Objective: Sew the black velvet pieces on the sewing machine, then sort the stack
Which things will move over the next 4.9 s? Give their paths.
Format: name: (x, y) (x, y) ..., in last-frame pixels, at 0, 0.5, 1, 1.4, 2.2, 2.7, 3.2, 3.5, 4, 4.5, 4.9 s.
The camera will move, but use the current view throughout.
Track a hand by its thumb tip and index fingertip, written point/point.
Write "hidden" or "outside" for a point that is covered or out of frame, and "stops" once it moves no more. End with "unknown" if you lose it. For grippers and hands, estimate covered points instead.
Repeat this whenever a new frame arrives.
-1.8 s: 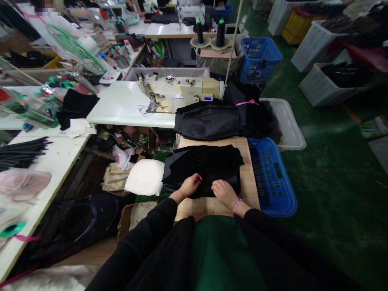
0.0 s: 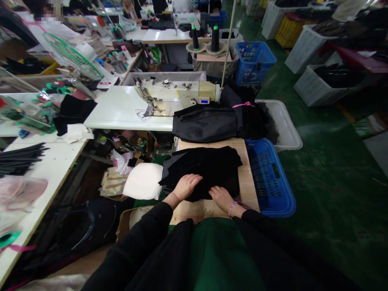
left hand: (196, 182)/(203, 178) (203, 182)/(204, 179) (202, 189)/(203, 191) (200, 189)/(201, 193) (195, 178)/(200, 176) (200, 183)/(198, 181) (199, 193)/(200, 194) (198, 185)/(200, 186) (197, 191)/(201, 192) (194, 180)/(200, 178) (196, 177)/(196, 176)
right hand: (213, 194)/(211, 196) (213, 190)/(212, 192) (213, 188)/(211, 189) (211, 191)/(210, 192) (210, 185)/(207, 183) (210, 197)/(209, 197) (213, 193)/(211, 196) (210, 197)/(208, 194) (211, 192)/(211, 195) (212, 196)/(208, 194) (210, 195)/(210, 196)

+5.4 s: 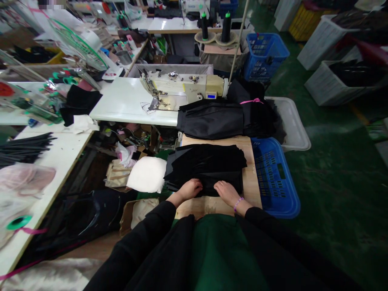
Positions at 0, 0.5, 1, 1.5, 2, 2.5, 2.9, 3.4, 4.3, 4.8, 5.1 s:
left hand: (201, 188)/(202, 190) (197, 181)/(201, 181) (199, 189)/(204, 188) (203, 194)/(204, 188) (201, 185)/(203, 186) (197, 168)/(196, 167) (200, 193)/(202, 190) (200, 183)/(202, 185) (201, 185)/(203, 186) (196, 170)/(197, 169) (200, 177)/(198, 182)

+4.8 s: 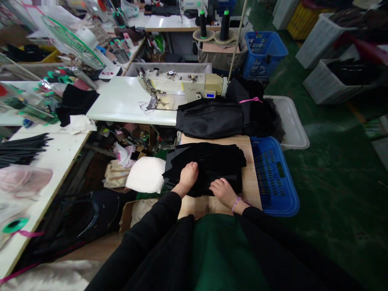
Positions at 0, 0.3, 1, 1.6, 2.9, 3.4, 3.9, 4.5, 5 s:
bunch of black velvet pieces: (206, 161) (206, 160) (206, 162) (206, 163) (204, 166) (203, 171) (203, 169) (205, 168) (205, 128)
left hand: (196, 169)/(197, 169) (200, 176)/(197, 181) (199, 186)/(202, 190) (196, 181)/(201, 182) (198, 183)/(200, 181) (199, 186)/(198, 183) (201, 180)/(203, 179) (203, 176)/(201, 177) (201, 136)/(206, 133)
right hand: (213, 189)/(210, 189) (213, 187)/(212, 188) (212, 188)/(210, 188) (210, 188)/(211, 190) (206, 174)/(205, 176) (199, 149)/(195, 146) (196, 162)/(200, 156) (212, 174)/(203, 164) (218, 142)/(208, 134)

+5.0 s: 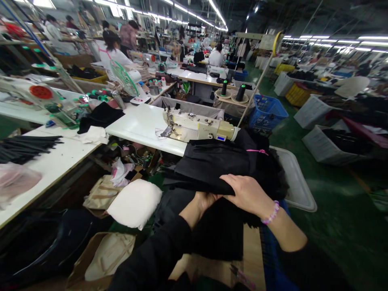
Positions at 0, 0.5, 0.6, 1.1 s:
bunch of black velvet pieces: (215, 170) (219, 155) stops
left hand: (210, 176)/(214, 174) (207, 194)/(206, 194) (203, 216)/(200, 215) (193, 245)/(196, 240)
right hand: (229, 192)/(219, 180) (219, 191)/(215, 181) (216, 214)/(213, 206) (210, 251)/(211, 249)

